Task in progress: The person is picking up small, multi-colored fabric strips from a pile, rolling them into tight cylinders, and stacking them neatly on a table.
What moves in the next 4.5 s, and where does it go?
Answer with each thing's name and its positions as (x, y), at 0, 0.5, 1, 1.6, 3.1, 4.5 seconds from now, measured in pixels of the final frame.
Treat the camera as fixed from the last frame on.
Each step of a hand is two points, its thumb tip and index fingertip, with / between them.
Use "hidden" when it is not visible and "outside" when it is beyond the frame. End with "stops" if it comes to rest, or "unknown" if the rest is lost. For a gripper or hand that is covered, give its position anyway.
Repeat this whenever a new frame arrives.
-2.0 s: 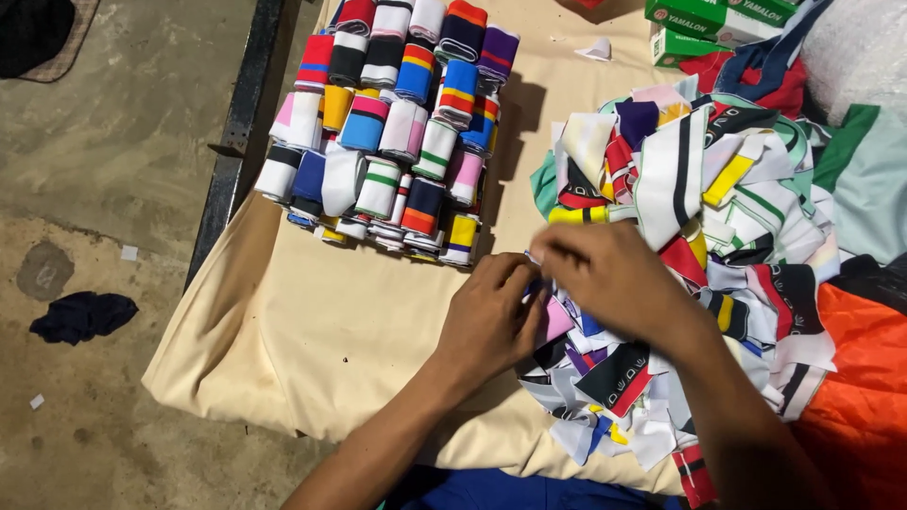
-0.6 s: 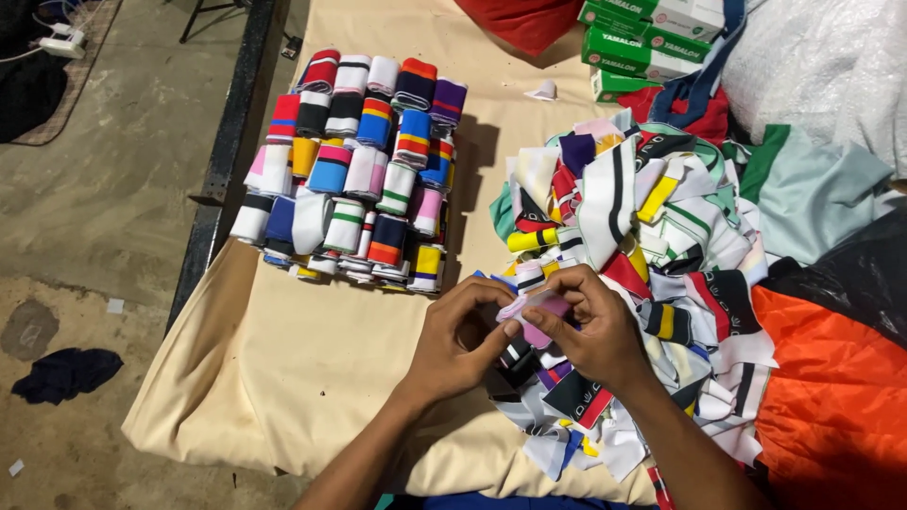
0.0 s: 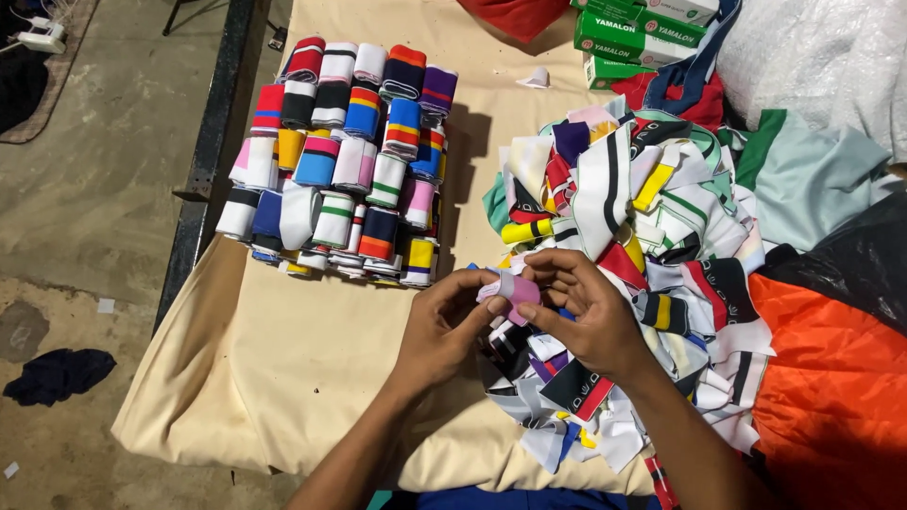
pink and white fabric roll: (512, 295) (509, 288) (516, 291) (512, 282) (492, 267) (412, 259)
left hand: (503, 302)/(503, 284) (514, 305)/(506, 279) (511, 300)/(494, 272) (497, 297)/(494, 283) (485, 286)/(483, 275) (463, 348)/(456, 338)
right hand: (525, 311)/(531, 257) (519, 305)/(526, 251) (522, 305)/(527, 253) (531, 290)/(513, 288) (500, 273)/(494, 232) (411, 247)/(428, 237)

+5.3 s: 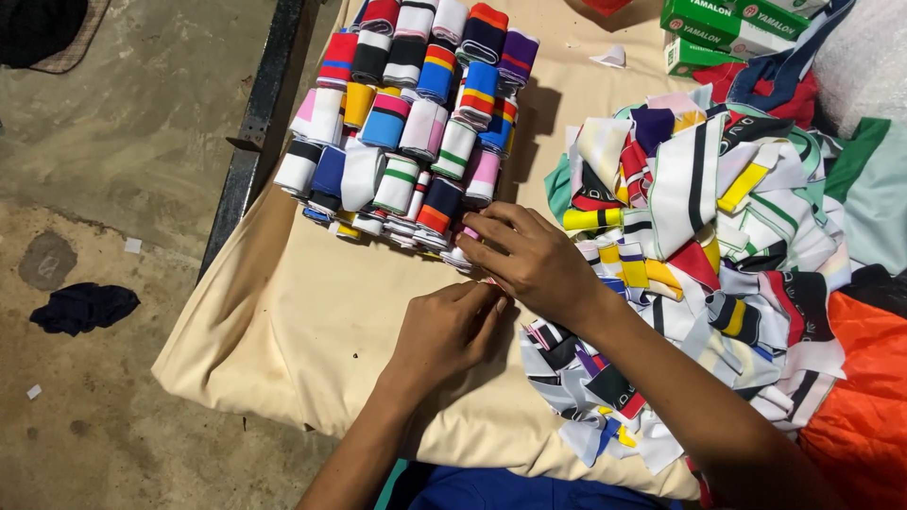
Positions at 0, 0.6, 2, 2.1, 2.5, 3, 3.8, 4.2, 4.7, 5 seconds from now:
blue, yellow and red fabric roll: (493, 283) (491, 282) (533, 288) (538, 295) (563, 293) (592, 268) (588, 271) (592, 271) (610, 254) (603, 253)
left hand: (499, 309)/(491, 309) (498, 313)/(494, 306) (511, 307)/(506, 298) (522, 317)/(502, 296) (547, 308)/(547, 299) (634, 269)/(610, 199) (602, 290)/(586, 218) (595, 277)/(592, 240) (597, 267)/(596, 246) (587, 264)/(592, 246)
right hand: (470, 253)/(454, 239) (484, 255)/(458, 236) (535, 297)/(527, 280) (543, 307)/(536, 289) (573, 303)/(563, 286) (598, 277)/(578, 255) (599, 275)/(577, 249) (606, 281)/(585, 253) (625, 260)/(610, 225) (620, 266)/(612, 238)

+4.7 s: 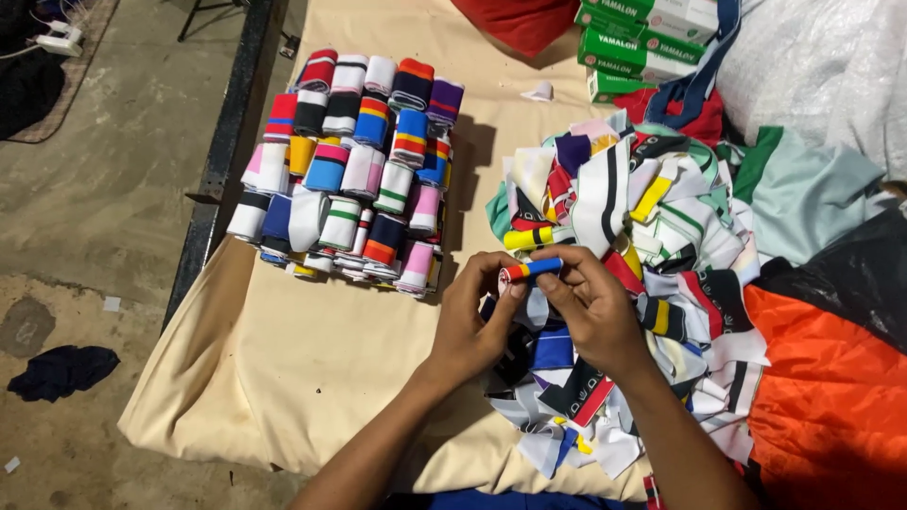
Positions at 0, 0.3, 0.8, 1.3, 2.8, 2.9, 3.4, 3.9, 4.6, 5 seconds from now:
left hand: (521, 282)/(519, 263) (514, 281)/(516, 263) (505, 272)/(514, 250) (519, 280)/(517, 261) (514, 274)/(510, 239) (518, 279)/(516, 251) (522, 293)/(515, 255) (515, 278)/(513, 255) (518, 282)/(516, 266) (524, 279)/(519, 261)
right hand: (543, 273)/(529, 243) (545, 280)/(538, 255) (547, 284)/(541, 264) (531, 289)/(532, 252) (532, 283)/(527, 258) (533, 287)/(527, 267) (543, 296)/(532, 279) (537, 285)/(550, 229) (543, 271)/(558, 260) (539, 274)/(529, 269)

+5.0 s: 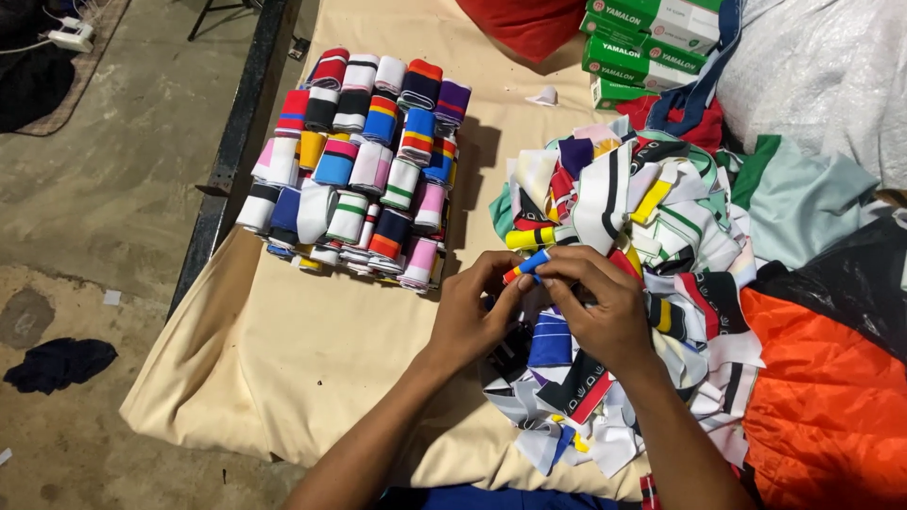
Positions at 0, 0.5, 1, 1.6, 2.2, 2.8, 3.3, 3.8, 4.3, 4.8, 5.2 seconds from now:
blue, yellow and red fabric roll: (527, 266) (500, 252) (415, 261) stops
dark blue fabric roll with white stripe: hidden (503, 301) (483, 326) (483, 326) (483, 326) (483, 326) (495, 309) (484, 310) (481, 310) (480, 318) (477, 320)
left hand: (531, 279)/(526, 261) (505, 321)/(500, 290) (456, 325)/(456, 312) (450, 324)/(450, 311) (451, 329)/(452, 314) (456, 327)/(459, 321) (489, 332)/(478, 312) (476, 334)/(473, 316) (473, 329)/(460, 319) (476, 331)/(469, 307) (483, 336)/(478, 313)
right hand: (546, 274)/(536, 268) (523, 255)/(512, 243) (426, 252)/(412, 244) (428, 291)/(403, 274) (438, 285)/(398, 274) (467, 287)/(433, 278) (514, 298)/(506, 281) (499, 322)/(488, 297) (486, 324)/(482, 292) (491, 328)/(482, 295) (479, 321)/(480, 298)

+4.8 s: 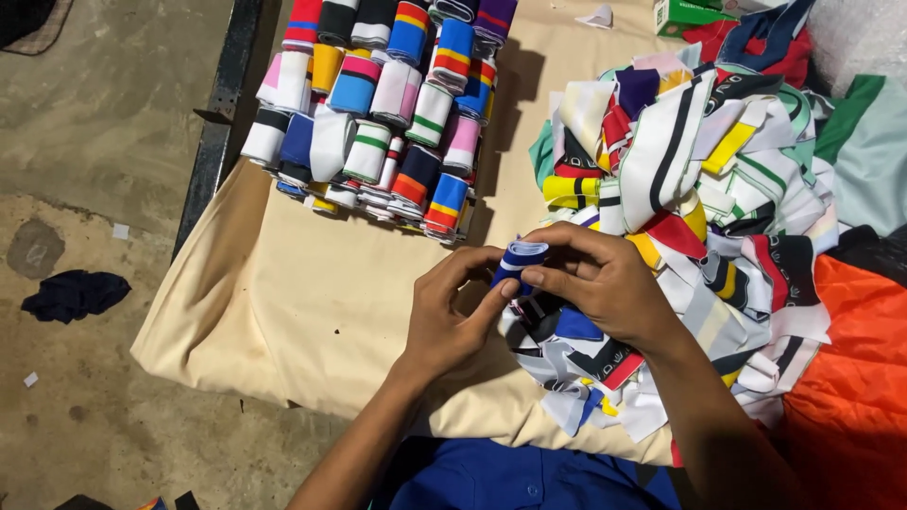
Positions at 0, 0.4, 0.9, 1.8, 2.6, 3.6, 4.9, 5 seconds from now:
dark blue fabric roll with white stripe: (519, 266) (515, 268) (516, 270) (525, 267) (534, 292) (548, 270) (517, 73) (512, 71)
left hand: (514, 280)/(507, 253) (520, 286)/(516, 261) (517, 281)/(520, 260) (525, 304)/(519, 239) (542, 327)/(535, 256) (533, 294)/(533, 260) (578, 272)/(588, 263) (579, 271)/(592, 261)
right hand: (529, 277)/(520, 241) (516, 270)/(518, 244) (524, 273)/(522, 242) (540, 258)/(535, 239) (546, 284)/(542, 229) (561, 280)/(543, 247) (530, 59)/(534, 39) (525, 61)/(523, 39)

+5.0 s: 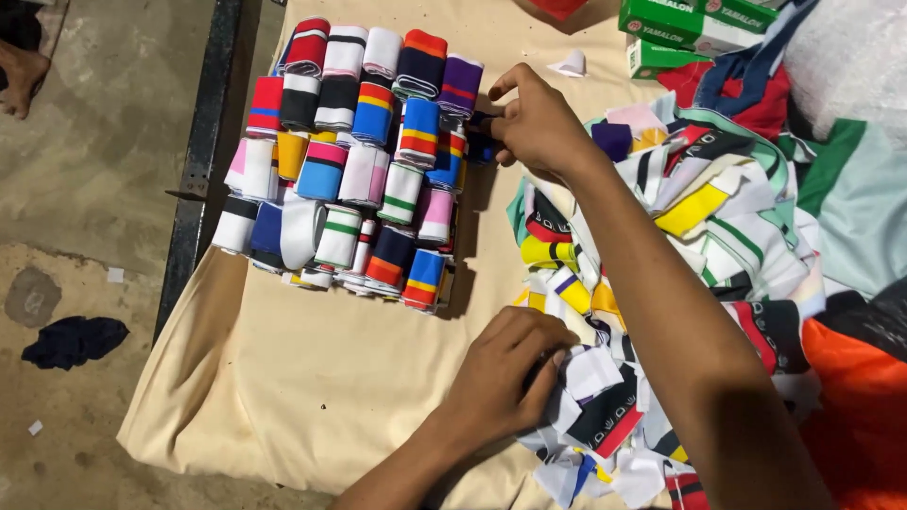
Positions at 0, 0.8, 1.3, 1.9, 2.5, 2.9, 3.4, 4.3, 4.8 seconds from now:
yellow, navy and white fabric roll: (571, 290) (571, 290) (571, 290) (577, 296) (589, 300) (630, 282) (573, 282) (574, 290) (571, 290)
left hand: (559, 352)/(573, 339) (560, 351)/(569, 337) (551, 343)/(551, 299) (576, 313)/(574, 274) (591, 327)/(583, 292) (595, 343)/(600, 316) (568, 325)/(560, 276) (545, 306)/(559, 262) (560, 310)/(564, 289)
right hand: (495, 121)/(492, 100) (493, 139)/(497, 122) (590, 251)/(582, 219) (653, 275)/(653, 268) (606, 331)/(603, 310) (648, 311)/(642, 284) (588, 307)/(584, 279) (598, 313)/(589, 286) (589, 313)/(582, 283)

